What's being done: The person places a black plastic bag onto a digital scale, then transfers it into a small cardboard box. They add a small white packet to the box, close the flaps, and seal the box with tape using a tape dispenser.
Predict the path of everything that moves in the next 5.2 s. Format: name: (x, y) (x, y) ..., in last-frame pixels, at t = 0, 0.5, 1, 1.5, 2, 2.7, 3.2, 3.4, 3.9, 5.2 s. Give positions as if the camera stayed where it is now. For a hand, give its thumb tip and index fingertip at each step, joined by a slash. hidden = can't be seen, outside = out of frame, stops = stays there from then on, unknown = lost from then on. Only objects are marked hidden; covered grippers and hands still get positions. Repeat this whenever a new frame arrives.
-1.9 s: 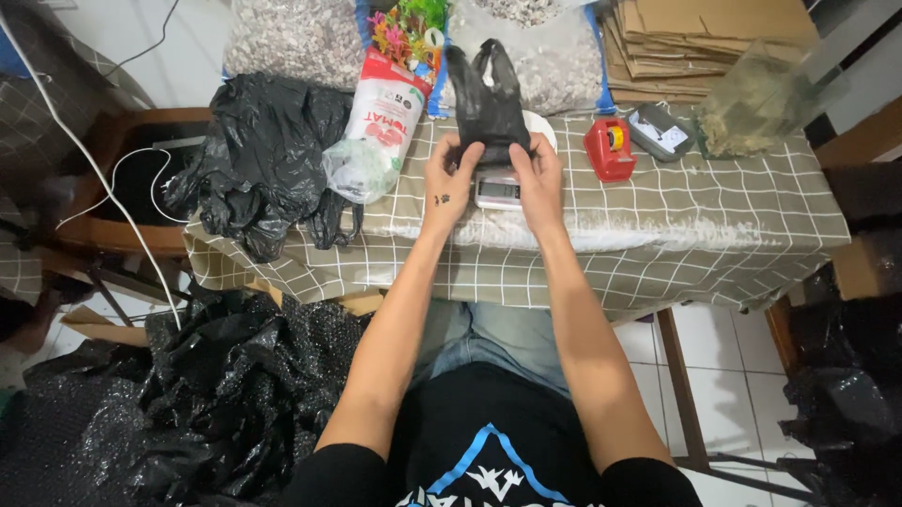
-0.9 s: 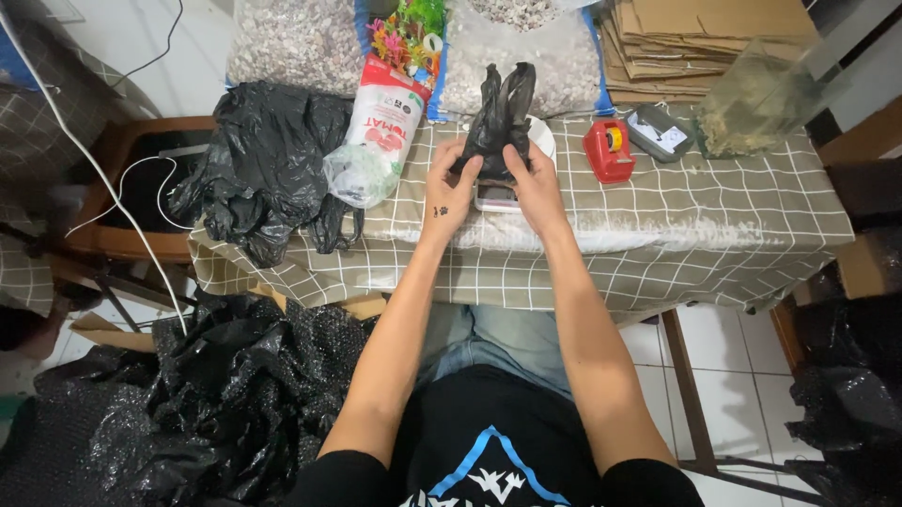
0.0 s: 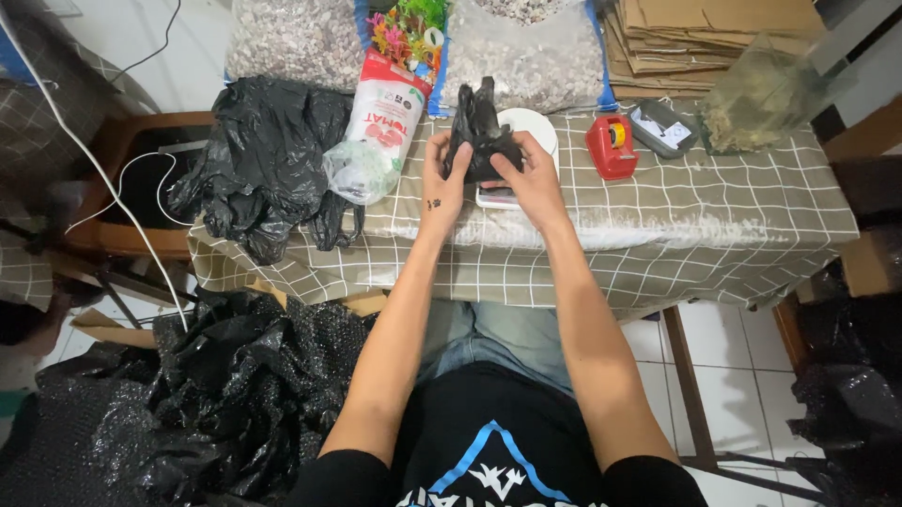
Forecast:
small filled black plastic bag: (483, 142) (486, 149) (486, 155) (476, 156) (478, 158) (488, 160) (509, 141) (510, 148) (513, 135) (510, 146)
small brown cardboard box: (719, 14) (719, 14) (719, 14) (719, 14) (719, 14) (719, 14) (719, 14) (719, 14) (719, 14) outside
left hand: (467, 145)/(460, 134) (477, 148)/(477, 159) (479, 150)/(477, 162) (465, 148)/(466, 153) (474, 154)/(464, 131) (483, 161)/(479, 141) (496, 154)/(508, 129) (512, 158)/(515, 142) (512, 135)/(523, 116) (495, 23)/(505, 21)
right hand: (492, 153)/(497, 142) (495, 159)/(501, 156) (488, 159)/(494, 157) (489, 157)/(489, 144) (489, 162)/(489, 144) (493, 157)/(502, 148) (515, 158)/(510, 118) (521, 151)/(525, 138) (524, 129)/(529, 131) (659, 17)/(657, 8)

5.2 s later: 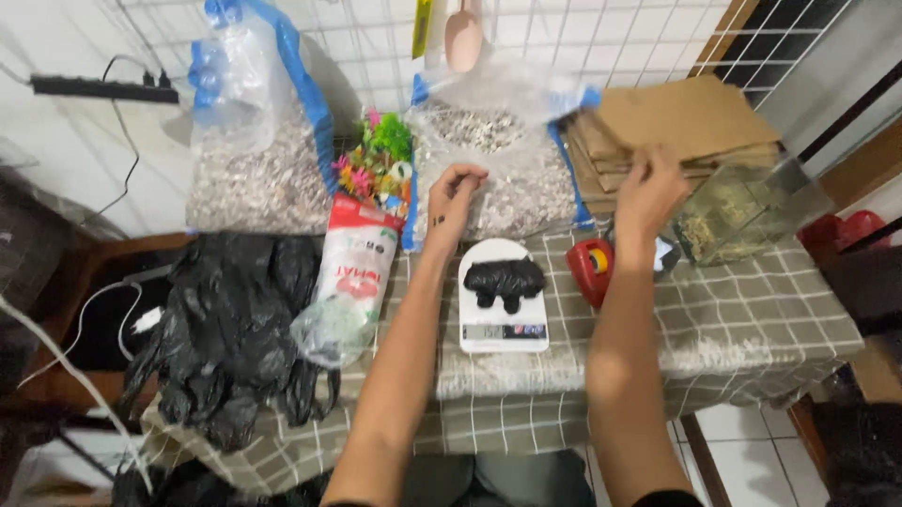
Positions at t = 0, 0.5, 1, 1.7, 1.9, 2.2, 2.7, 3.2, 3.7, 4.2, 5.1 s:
small brown cardboard box: (674, 121) (617, 167) (482, 150) (488, 232) (490, 233) (513, 207) (488, 227) (504, 228) (479, 242) (490, 247) (496, 255)
left hand: (476, 176)/(486, 174) (454, 241)/(471, 204) (391, 215)/(364, 190) (419, 235)/(366, 222) (424, 237)/(368, 223) (454, 267)/(424, 214) (393, 261)/(399, 212) (406, 284)/(413, 220) (428, 277)/(420, 241) (428, 259)/(420, 236) (423, 268)/(413, 234)
right hand: (642, 158)/(638, 150) (496, 267)/(498, 246) (561, 200)/(600, 173) (558, 223)/(597, 208) (561, 222)/(605, 208) (544, 231)/(576, 194) (601, 238)/(575, 213) (587, 246)/(592, 207) (573, 268)/(548, 213) (558, 247)/(573, 217) (570, 245)/(573, 206)

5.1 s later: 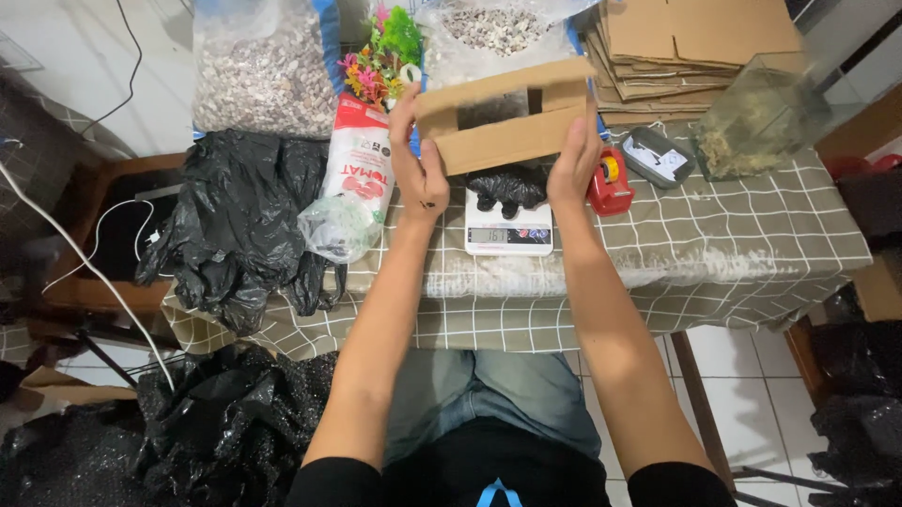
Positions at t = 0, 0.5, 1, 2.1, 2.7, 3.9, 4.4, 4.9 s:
small brown cardboard box: (503, 117) (509, 110) (530, 102) (470, 83) (428, 71) (508, 114) (507, 119) (504, 122)
left hand: (429, 136)/(419, 97) (443, 135)/(449, 123) (456, 134)/(434, 97) (398, 120)/(436, 107) (426, 120)/(401, 104) (388, 122)/(405, 84) (438, 124)/(419, 82) (445, 127)/(425, 87)
right hand: (579, 123)/(584, 85) (594, 122)/(596, 110) (610, 128)/(616, 108) (494, 157)/(499, 117) (512, 144)/(540, 85) (595, 112)/(564, 97) (587, 111)/(572, 91) (587, 110)/(565, 95)

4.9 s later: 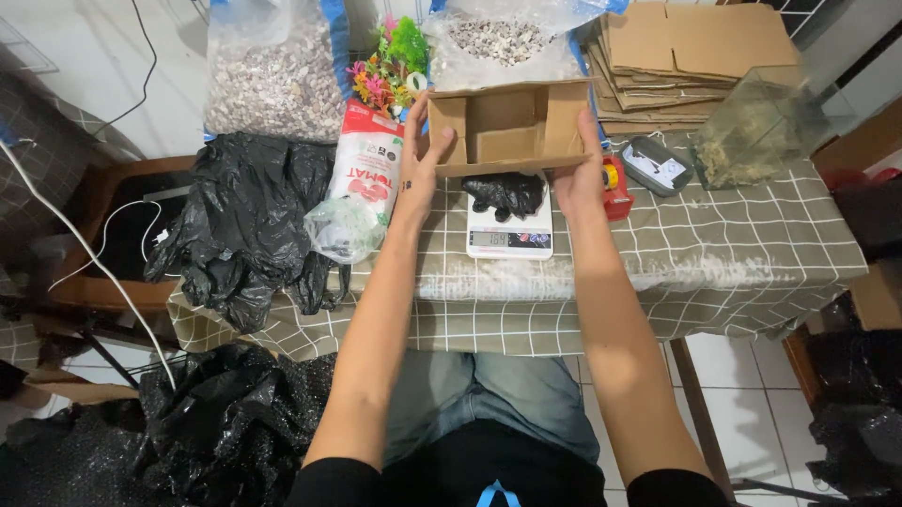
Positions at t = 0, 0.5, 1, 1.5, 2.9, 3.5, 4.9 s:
small brown cardboard box: (507, 127) (490, 110) (482, 88) (498, 85) (509, 86) (490, 92) (490, 92)
left hand: (451, 131)/(431, 93) (433, 131)/(409, 97) (478, 147)/(396, 92) (479, 154)/(444, 94) (477, 166)/(468, 113) (479, 158)/(477, 129) (482, 151)/(464, 109)
right hand: (589, 116)/(567, 102) (559, 126)/(566, 93) (530, 150)/(554, 110) (528, 181)/(539, 103) (532, 132)/(546, 95) (520, 139)/(541, 93) (555, 138)/(529, 102)

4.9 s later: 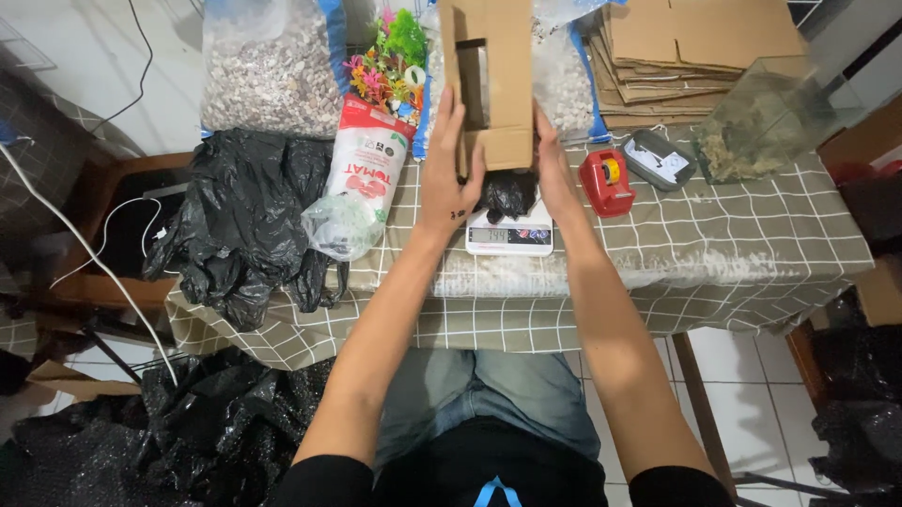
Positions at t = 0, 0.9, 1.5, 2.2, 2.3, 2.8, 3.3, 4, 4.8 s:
small brown cardboard box: (489, 87) (488, 156) (465, 215) (471, 214) (472, 210) (472, 212) (468, 217) (471, 215) (467, 209)
left hand: (481, 147)/(462, 105) (498, 199)/(476, 131) (467, 212)/(454, 148) (469, 213)/(469, 147) (463, 211)/(469, 130) (447, 218)/(461, 142) (440, 221)/(456, 171) (431, 220)/(464, 194) (429, 154)/(411, 128)
right hand: (555, 134)/(529, 98) (508, 224)/(565, 139) (485, 175)/(471, 127) (462, 156)/(469, 127) (456, 157)/(472, 133) (474, 148)/(492, 126) (481, 153)/(469, 126) (475, 133)/(483, 136) (484, 162)/(497, 113)

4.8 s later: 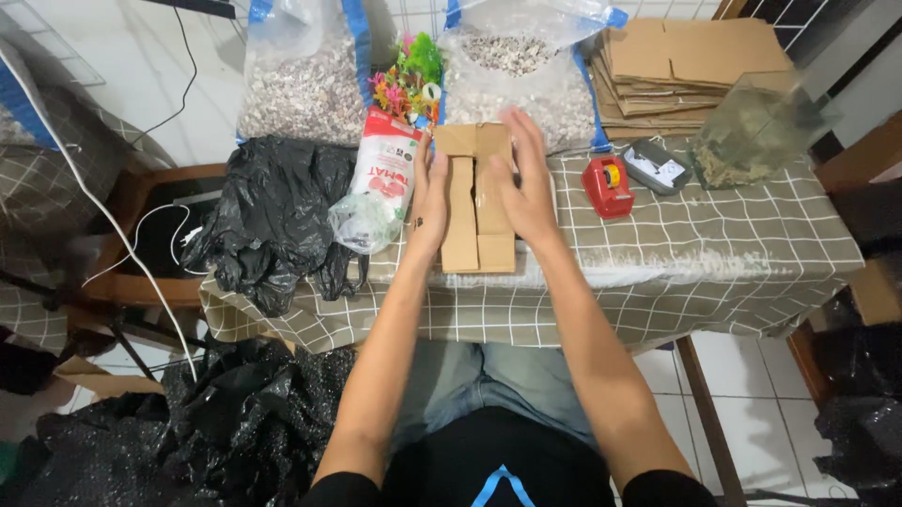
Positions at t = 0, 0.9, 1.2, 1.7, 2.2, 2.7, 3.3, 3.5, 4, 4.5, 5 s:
small brown cardboard box: (475, 197) (490, 111) (483, 132) (492, 136) (471, 148) (492, 160) (482, 154) (481, 153) (477, 167) (501, 181) (500, 187)
left hand: (443, 146)/(426, 128) (404, 149)/(413, 117) (409, 141)/(409, 120) (404, 147)/(418, 117) (421, 151)/(392, 121) (442, 169)/(414, 125) (402, 153)/(400, 133) (397, 154)/(395, 136) (403, 166)/(396, 132) (438, 173)/(442, 149) (431, 165)/(442, 153)
right hand: (491, 154)/(502, 110) (499, 157)/(534, 110) (477, 199)/(506, 145) (528, 161)/(567, 136) (557, 172)/(540, 174) (509, 173)/(561, 120) (569, 142)/(588, 120) (494, 175)/(491, 171) (477, 193)/(477, 118) (473, 223)/(475, 116) (470, 210)/(474, 122)

